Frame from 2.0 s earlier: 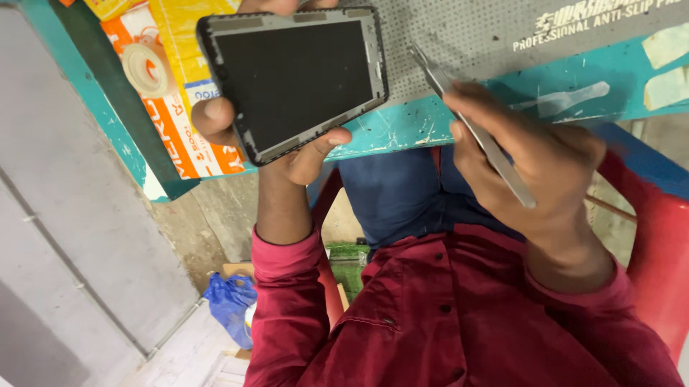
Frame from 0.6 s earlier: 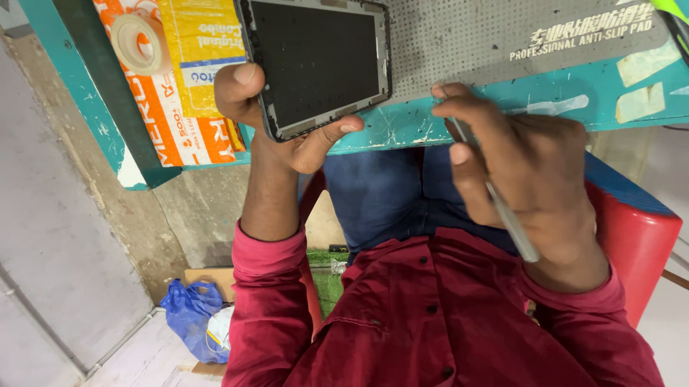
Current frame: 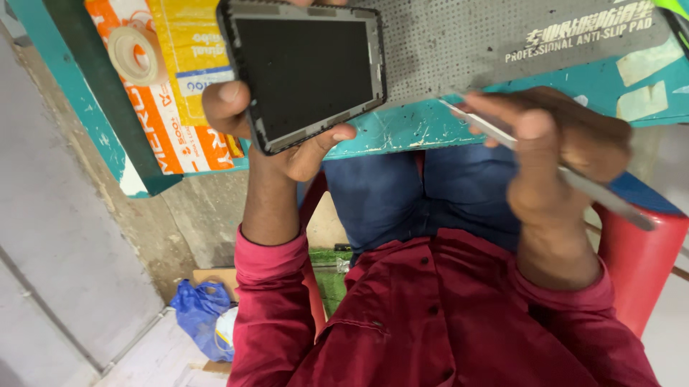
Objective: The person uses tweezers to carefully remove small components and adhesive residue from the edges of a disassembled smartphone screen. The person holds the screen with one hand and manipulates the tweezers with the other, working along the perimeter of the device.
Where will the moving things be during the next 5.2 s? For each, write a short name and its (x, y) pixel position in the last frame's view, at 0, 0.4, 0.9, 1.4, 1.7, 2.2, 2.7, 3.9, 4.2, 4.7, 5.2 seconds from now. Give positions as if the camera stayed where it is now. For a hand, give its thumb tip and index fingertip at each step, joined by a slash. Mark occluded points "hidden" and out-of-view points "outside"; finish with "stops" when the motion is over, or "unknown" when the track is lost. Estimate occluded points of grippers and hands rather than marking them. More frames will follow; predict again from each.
black disassembled smartphone frame: (306, 73) (312, 70) (314, 58) (322, 51) (318, 53) (317, 51) (316, 52) (316, 54) (316, 53) stops
metal tweezers: (544, 162) (485, 137) (472, 126) (463, 125) (462, 126) (459, 125) (461, 125) (465, 123) (464, 122) (464, 120) (469, 118)
left hand: (343, 133)/(263, 45) (251, 94)/(300, 3) (255, 110)/outside (338, 103)/outside (362, 108)/outside (330, 102)/outside (312, 98)/outside (282, 99)/outside (261, 101)/outside (289, 97)/outside (284, 93)/outside
right hand: (524, 113)/(482, 96) (426, 125)/(462, 91) (447, 122)/(459, 89) (442, 121)/(452, 90) (443, 120)/(450, 90) (438, 122)/(448, 92) (439, 121)/(449, 95) (443, 119)/(454, 92) (444, 119)/(453, 94) (441, 117)/(453, 90) (445, 114)/(455, 83)

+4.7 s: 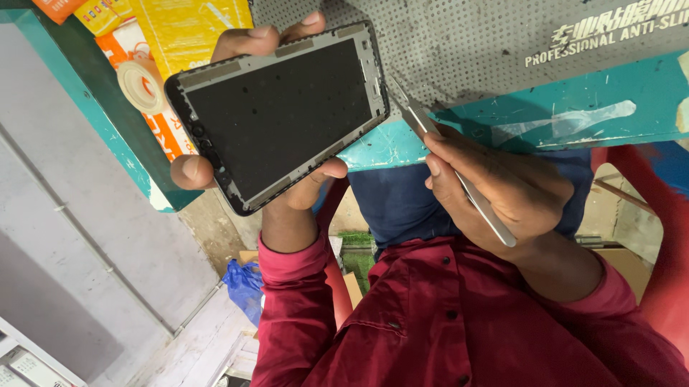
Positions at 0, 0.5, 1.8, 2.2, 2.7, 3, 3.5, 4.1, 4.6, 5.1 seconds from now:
black disassembled smartphone frame: (280, 114) (280, 113) (283, 112) (281, 114) (278, 119) (272, 120) (278, 123) (270, 110) (266, 112) (264, 107)
metal tweezers: (451, 163) (456, 163) (453, 159) (448, 158) (444, 158) (440, 139) (467, 154) (463, 168) (459, 171) (457, 163)
left hand: (249, 174)/(265, 41) (242, 172)/(262, 38) (225, 170)/(269, 38) (226, 172)/(267, 35) (254, 174)/(263, 48) (255, 175)/(249, 44) (351, 173)/(195, 153) (213, 164)/(179, 59) (181, 160)/(191, 55) (161, 142)/(209, 36)
right hand: (429, 156)/(436, 135) (433, 153)/(438, 128) (433, 151)/(437, 127) (428, 152)/(434, 127) (416, 148)/(421, 121) (412, 125)/(413, 98) (434, 140)/(432, 116) (430, 157)/(434, 131) (428, 158)/(435, 132) (425, 151)/(431, 124)

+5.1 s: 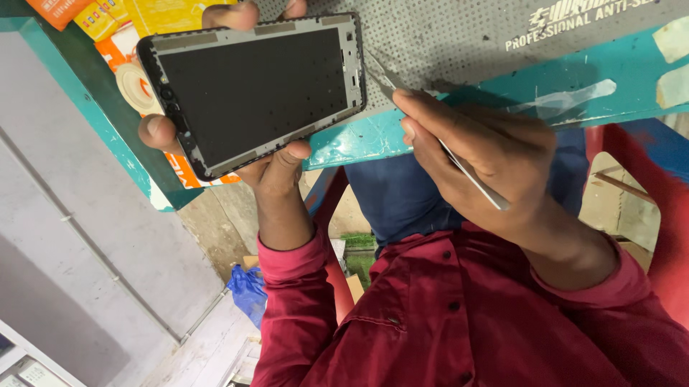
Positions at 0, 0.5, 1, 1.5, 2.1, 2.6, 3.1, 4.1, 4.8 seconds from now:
metal tweezers: (435, 134) (401, 155) (389, 137) (401, 150) (402, 146) (423, 131) (408, 149) (411, 145) (409, 141)
left hand: (158, 125)/(200, 23) (303, 151)/(252, 103) (313, 148)/(274, 108) (316, 148)/(283, 108) (317, 147)/(283, 104) (319, 150)/(289, 108) (317, 150)/(282, 105) (315, 147)/(285, 104) (312, 140)/(230, 99)
right hand: (406, 126)/(406, 95) (388, 130)/(386, 116) (381, 125)/(373, 105) (384, 139)/(383, 116) (383, 139)/(385, 112) (401, 128)/(408, 96) (392, 137)/(387, 115) (392, 137)/(391, 115) (386, 138)/(388, 112)

